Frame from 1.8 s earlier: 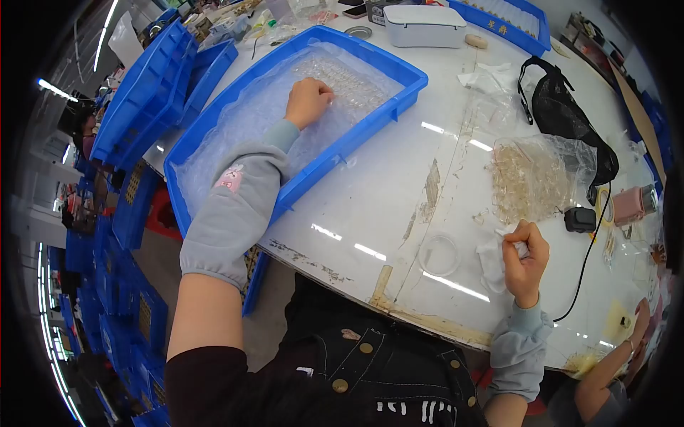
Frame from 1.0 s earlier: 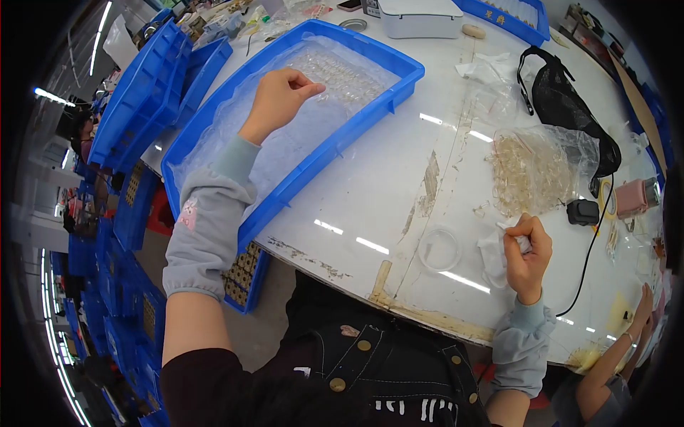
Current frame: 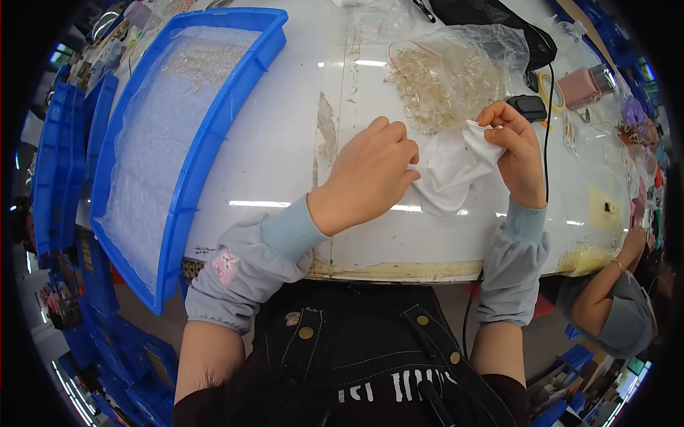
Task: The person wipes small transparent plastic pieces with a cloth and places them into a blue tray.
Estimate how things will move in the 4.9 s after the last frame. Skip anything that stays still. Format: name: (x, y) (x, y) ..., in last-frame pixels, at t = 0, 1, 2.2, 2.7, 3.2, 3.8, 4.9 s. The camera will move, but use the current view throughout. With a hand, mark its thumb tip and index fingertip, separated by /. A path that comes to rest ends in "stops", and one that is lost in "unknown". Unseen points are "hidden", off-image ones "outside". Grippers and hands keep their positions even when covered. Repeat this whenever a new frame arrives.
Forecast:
white wiping cloth: (457, 165) (438, 171) (431, 167) (430, 167) (431, 166) (434, 173) (436, 174)
small transparent plastic piece: (360, 169) (422, 149) (416, 135) (415, 134) (411, 132) hidden hidden
left hand: (411, 172)/(410, 164) (419, 153)/(414, 148) (409, 137)/(405, 132) (410, 139)/(409, 129) (396, 133)/(410, 122) (394, 123)/(403, 116) (419, 190)/(421, 179)
right hand: (490, 133)/(484, 124) (439, 154)/(439, 140) (437, 142)/(441, 140) (438, 143)/(444, 138) (438, 143)/(436, 130) (447, 151)/(438, 142) (441, 156)/(443, 148)

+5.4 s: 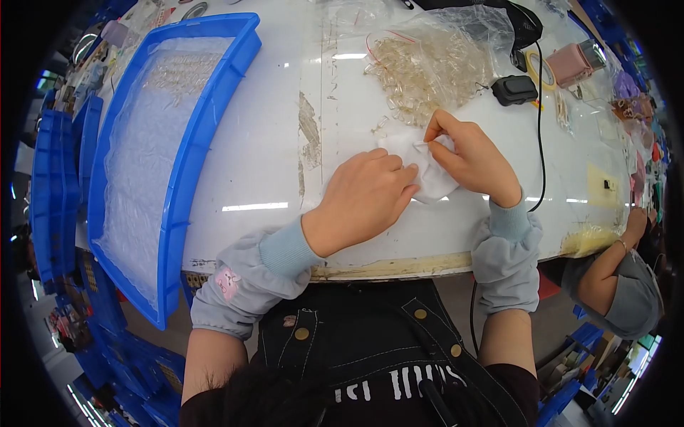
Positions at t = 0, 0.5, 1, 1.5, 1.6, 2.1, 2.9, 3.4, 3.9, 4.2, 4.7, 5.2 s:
white wiping cloth: (427, 167) (423, 165) (424, 165) (402, 159) (400, 159) (399, 164) (401, 168) (400, 167) (401, 165) (400, 165) (400, 162) (401, 168)
small transparent plastic piece: hidden hidden (378, 129) (365, 152) (366, 155) (372, 158) (377, 166) (368, 158) stops
left hand: (414, 189)/(415, 174) (371, 138)/(376, 127) (369, 135)/(366, 125) (359, 161)/(359, 147) (363, 166)/(364, 150) (365, 165)/(365, 152) (371, 175)/(368, 159) (363, 166)/(359, 153) (363, 164)/(364, 151) (363, 158)/(362, 150) (366, 167)/(363, 150) (368, 168)/(364, 152)
right hand: (435, 146)/(436, 139) (433, 151)/(439, 139) (436, 137)/(445, 131) (397, 162)/(402, 149) (394, 164)/(398, 151) (393, 169)/(396, 156) (395, 173)/(397, 161) (403, 162)/(407, 151) (398, 163)/(402, 152) (397, 160)/(402, 151) (393, 165)/(397, 154) (400, 162)/(404, 153)

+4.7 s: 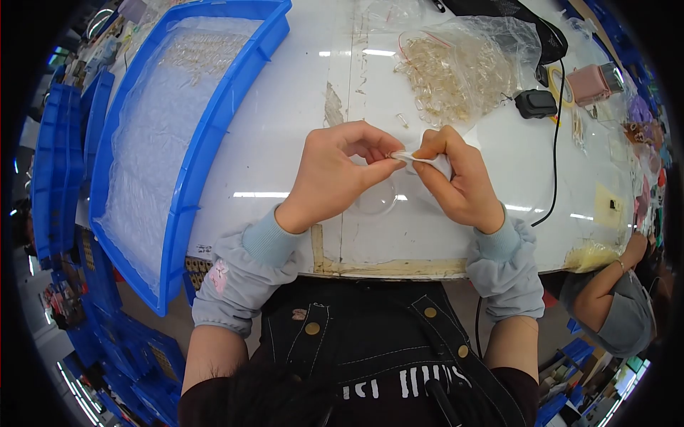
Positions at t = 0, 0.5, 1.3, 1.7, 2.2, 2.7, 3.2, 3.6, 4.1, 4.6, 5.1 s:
small transparent plastic piece: (401, 158) (401, 158) (202, 177) (142, 85) (150, 69) (156, 69) (157, 67) (161, 66) (160, 66) hidden hidden
left hand: (394, 166)/(393, 149) (396, 167)/(393, 151) (197, 189)/(191, 168) (139, 86)/(136, 85) (150, 71)/(147, 68) (154, 70)/(152, 69) (154, 72)/(151, 68) (154, 70)/(155, 67) (154, 71)/(154, 67) (148, 50)/(147, 45) (390, 80)/(390, 68)
right hand: (422, 166)/(427, 156) (429, 164)/(434, 156) (447, 152)/(455, 151) (447, 153)/(453, 150) (450, 148)/(455, 143) stops

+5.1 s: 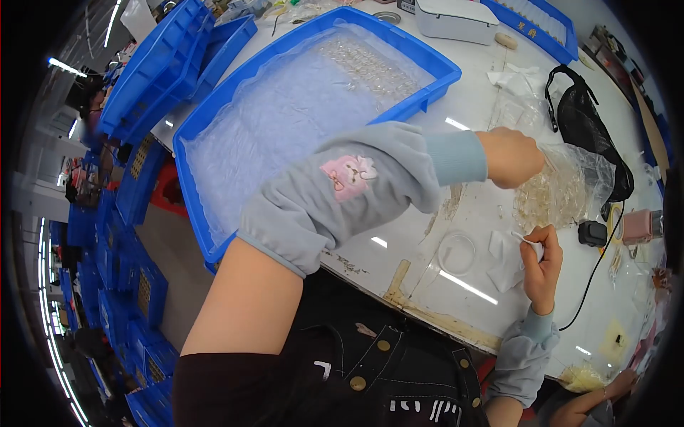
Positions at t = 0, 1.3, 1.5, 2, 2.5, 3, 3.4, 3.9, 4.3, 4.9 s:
small transparent plastic piece: hidden hidden (518, 181) (521, 219) (517, 229) (516, 240) (519, 236) (517, 243) stops
left hand: (509, 179)/(512, 169) (503, 205)/(500, 201) (505, 202)/(502, 201) (513, 222)/(514, 221) (510, 230)/(511, 231) (511, 239)/(511, 238) (514, 237)/(513, 238) (511, 242)/(509, 244) stops

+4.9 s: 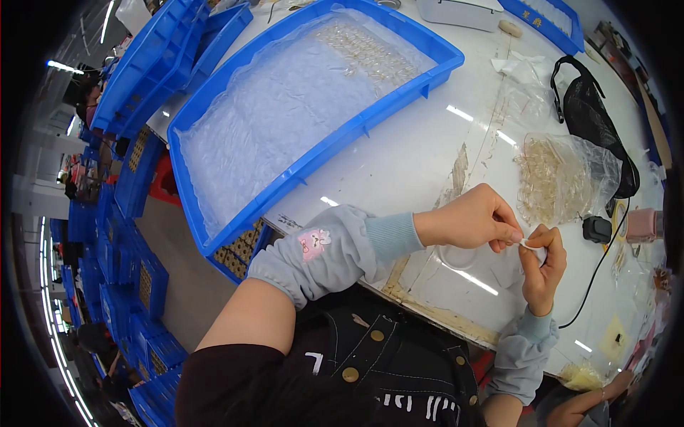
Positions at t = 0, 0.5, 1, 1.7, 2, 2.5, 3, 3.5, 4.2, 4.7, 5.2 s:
small transparent plastic piece: (522, 239) (522, 237) (522, 232) (520, 233) (521, 239) (522, 230) (409, 168) (373, 81) (370, 71) (372, 73) hidden
left hand: (517, 238)/(515, 240) (519, 234)/(516, 237) (522, 231)/(520, 229) (517, 235)/(523, 226) (514, 239)/(527, 230) (518, 232)/(521, 222) (417, 176)/(416, 157) (372, 83)/(365, 77) (368, 79)/(371, 63) (357, 95)/(364, 63) (362, 86)/(347, 53)

